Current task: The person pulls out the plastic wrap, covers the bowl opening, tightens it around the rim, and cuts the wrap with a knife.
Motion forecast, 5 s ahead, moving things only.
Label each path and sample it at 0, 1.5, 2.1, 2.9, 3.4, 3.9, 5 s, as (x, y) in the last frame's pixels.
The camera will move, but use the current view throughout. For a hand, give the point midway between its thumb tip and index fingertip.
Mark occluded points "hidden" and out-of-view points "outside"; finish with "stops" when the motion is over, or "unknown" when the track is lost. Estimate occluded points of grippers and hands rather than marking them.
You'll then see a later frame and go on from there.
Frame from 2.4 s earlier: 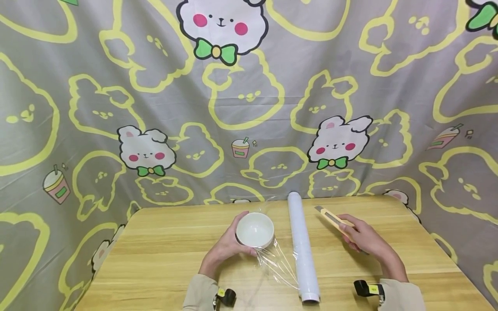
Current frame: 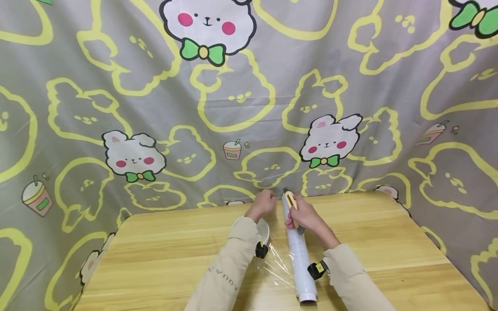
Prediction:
yellow utility knife: (293, 207) (287, 201) (287, 202) (289, 211) (288, 215) (290, 222) (295, 237)
right hand: (294, 203) (288, 200) (290, 203) (291, 212) (289, 220) (290, 228) (297, 246)

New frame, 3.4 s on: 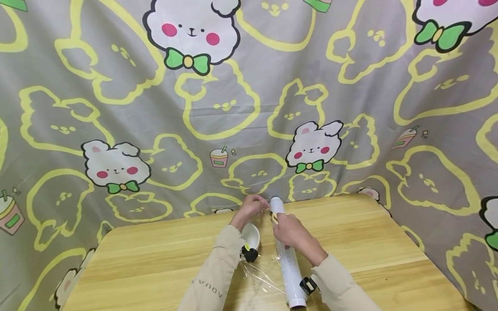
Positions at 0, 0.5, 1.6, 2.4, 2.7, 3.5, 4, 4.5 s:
yellow utility knife: (275, 220) (277, 227) (283, 242) (285, 259) (285, 263) (290, 286) (296, 301) (302, 276)
left hand: (266, 205) (265, 205) (266, 204) (265, 203) (266, 203) (266, 201) (264, 200) (262, 195)
right hand: (277, 225) (278, 233) (285, 250) (287, 264) (289, 263) (291, 293) (301, 307) unknown

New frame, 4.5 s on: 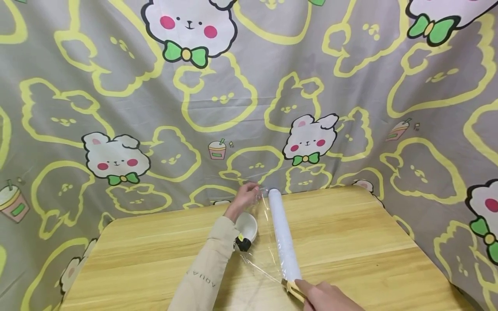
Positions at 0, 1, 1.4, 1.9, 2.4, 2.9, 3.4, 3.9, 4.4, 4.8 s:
yellow utility knife: (297, 262) (309, 220) (317, 216) (328, 218) (331, 221) (336, 227) (333, 228) (336, 231) stops
white bowl: (247, 227) (247, 227) (239, 231) stops
left hand: (259, 187) (237, 212) (231, 227) (231, 232) (230, 233) (231, 232) (230, 233) (234, 234) (232, 230) (231, 230)

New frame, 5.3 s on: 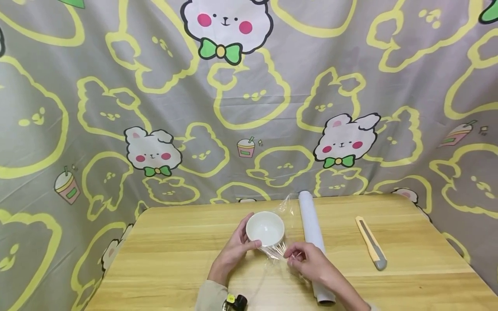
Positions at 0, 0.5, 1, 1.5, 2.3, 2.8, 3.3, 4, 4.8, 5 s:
roll of plastic wrap: (314, 244) (314, 244) (321, 243) (331, 243) (347, 245) stops
clear plastic wrap sheet: (281, 246) (282, 246) (284, 244) (285, 243) (284, 243) (283, 240) (281, 239) (283, 235) (285, 230) (285, 230)
right hand: (288, 262) (288, 266) (291, 263) (295, 233) (292, 243) (285, 246) (281, 256) unknown

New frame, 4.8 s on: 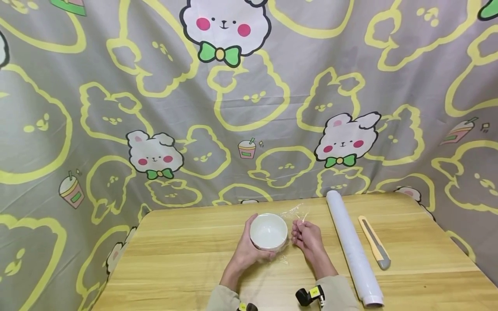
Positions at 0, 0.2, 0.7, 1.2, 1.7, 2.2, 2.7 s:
clear plastic wrap sheet: (287, 231) (287, 231) (287, 230) (278, 234) stops
right hand: (297, 223) (298, 223) (311, 212) (281, 211) (284, 218) (292, 228) (291, 232)

